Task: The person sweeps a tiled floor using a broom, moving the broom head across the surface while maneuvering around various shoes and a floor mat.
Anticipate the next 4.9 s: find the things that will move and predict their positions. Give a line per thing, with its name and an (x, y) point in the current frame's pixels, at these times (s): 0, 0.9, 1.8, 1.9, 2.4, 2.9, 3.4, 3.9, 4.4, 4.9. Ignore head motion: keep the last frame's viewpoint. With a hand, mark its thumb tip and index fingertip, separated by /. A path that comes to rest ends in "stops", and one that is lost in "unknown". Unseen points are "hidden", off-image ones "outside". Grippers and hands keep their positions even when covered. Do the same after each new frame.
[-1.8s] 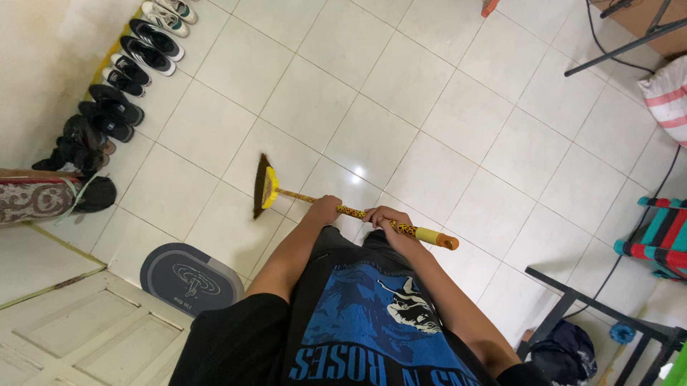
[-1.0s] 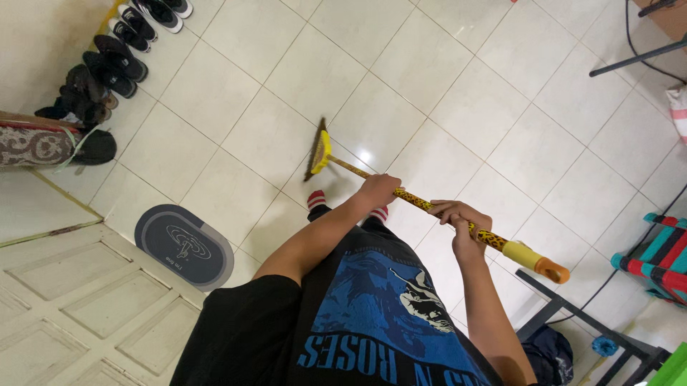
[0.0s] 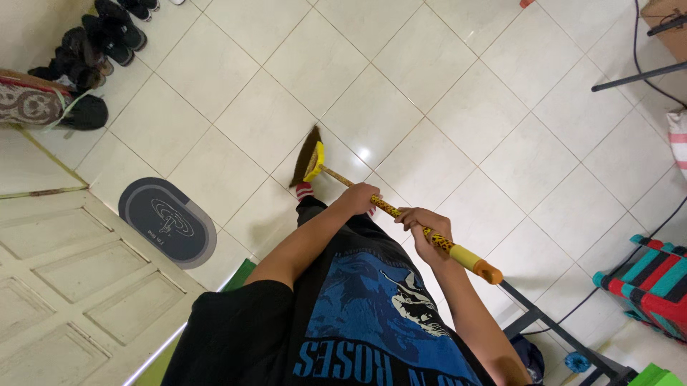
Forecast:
yellow broom with leopard-print handle: (386, 208) (336, 212) (351, 207) (360, 208) (419, 214) (417, 208) (358, 221) (304, 248) (283, 251) (282, 237)
left hand: (383, 197)/(375, 200) (329, 207)/(323, 205) (340, 199)/(338, 198) (350, 199)/(346, 198) (412, 206)/(410, 209) (406, 196)/(403, 194) (347, 211)/(346, 210) (300, 237)/(296, 238) (282, 241)/(279, 242) (283, 228)/(283, 234)
right hand: (414, 221)/(407, 228) (366, 221)/(358, 230) (380, 217)/(374, 226) (389, 218)/(383, 228) (453, 230)/(448, 241) (465, 226)/(455, 238) (391, 234)/(387, 245) (326, 256)/(326, 267) (295, 255)/(297, 268) (282, 241)/(278, 245)

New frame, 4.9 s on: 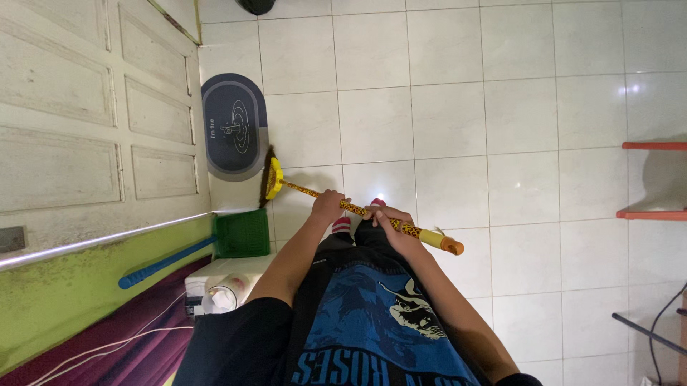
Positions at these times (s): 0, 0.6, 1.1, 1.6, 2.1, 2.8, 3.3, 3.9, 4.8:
yellow broom with leopard-print handle: (355, 209) (407, 202) (382, 198) (365, 193) (370, 200) (421, 227) (418, 224) (375, 196) (406, 238)
left hand: (348, 203)/(341, 207) (403, 192)/(394, 196) (367, 190)/(364, 190) (353, 189)/(349, 187) (356, 193)/(355, 191) (410, 218)/(409, 217) (407, 212)/(402, 212) (361, 185)/(360, 184) (403, 228)/(393, 226)
right hand: (377, 212)/(367, 212) (442, 205)/(432, 224) (419, 203)/(408, 217) (397, 200)/(388, 214) (403, 207)/(393, 220) (454, 240)/(443, 255) (460, 241)/(445, 254) (410, 209)/(398, 220) (435, 255)/(423, 261)

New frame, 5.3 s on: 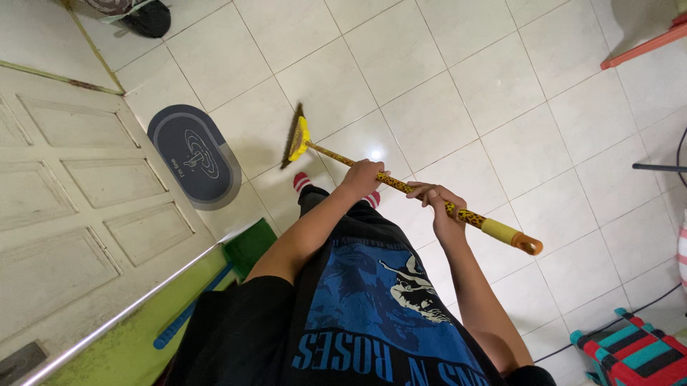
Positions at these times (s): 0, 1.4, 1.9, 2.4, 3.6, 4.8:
yellow broom with leopard-print handle: (395, 183) (386, 186) (404, 188) (381, 190) (378, 184) (429, 222)
left hand: (389, 173)/(379, 175) (384, 177)/(377, 179) (399, 177)/(391, 176) (378, 175)/(367, 173) (371, 170)/(367, 170) (424, 210)/(417, 209)
right hand: (432, 188)/(425, 206) (412, 189)/(408, 209) (442, 199)/(431, 216) (400, 208)/(397, 217) (403, 200)/(397, 212) (454, 240)/(450, 254)

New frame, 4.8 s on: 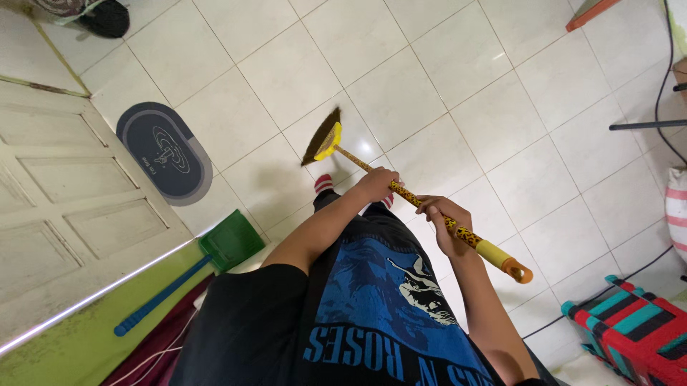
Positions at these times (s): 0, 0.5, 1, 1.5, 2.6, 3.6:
yellow broom with leopard-print handle: (406, 194) (426, 209) (408, 217) (399, 216) (366, 264) (348, 236)
left hand: (402, 185)/(396, 185) (416, 193)/(405, 197) (405, 202)/(394, 204) (405, 208)/(396, 202) (342, 260)/(334, 247) (341, 265)/(333, 260)
right hand: (429, 204)/(427, 220) (463, 221)/(460, 237) (435, 235)/(436, 247) (409, 237)/(407, 238) (345, 264)/(346, 265) (331, 251)/(338, 254)

